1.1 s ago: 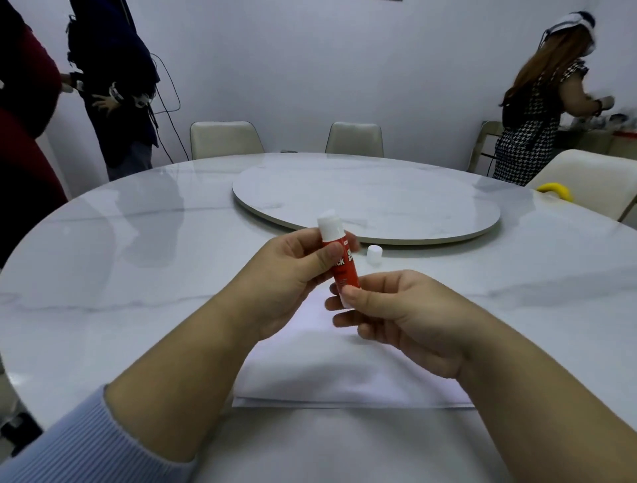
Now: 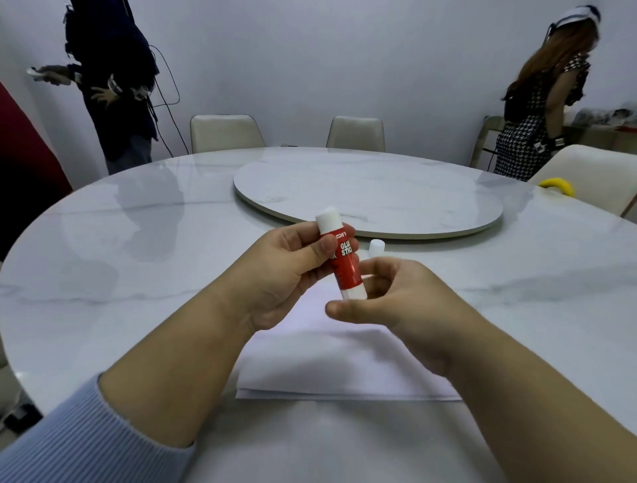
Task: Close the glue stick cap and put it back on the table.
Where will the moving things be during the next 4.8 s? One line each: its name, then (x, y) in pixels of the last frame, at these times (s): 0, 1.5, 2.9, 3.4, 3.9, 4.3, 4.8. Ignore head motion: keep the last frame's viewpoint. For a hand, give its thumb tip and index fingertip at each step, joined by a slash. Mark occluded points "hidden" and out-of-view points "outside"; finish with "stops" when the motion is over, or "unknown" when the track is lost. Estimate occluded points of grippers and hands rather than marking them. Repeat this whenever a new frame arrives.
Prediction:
red glue stick: (342, 257) (328, 250) (345, 257) (346, 255) (347, 259) (351, 263) (344, 267)
white glue stick cap: (377, 248) (377, 248) (350, 212) (345, 209) (349, 214) (352, 220) (346, 226)
left hand: (336, 239)/(355, 232) (320, 225)/(349, 219) (343, 241)/(368, 239) (342, 236)/(364, 234) (344, 244)/(372, 242) (346, 247)/(370, 244) (342, 246)/(365, 246)
right hand: (322, 310)/(337, 283) (401, 251)/(389, 223) (364, 206)/(345, 202) (347, 204)/(333, 193) (365, 214)/(342, 199) (360, 226)/(343, 203) (345, 210)/(352, 222)

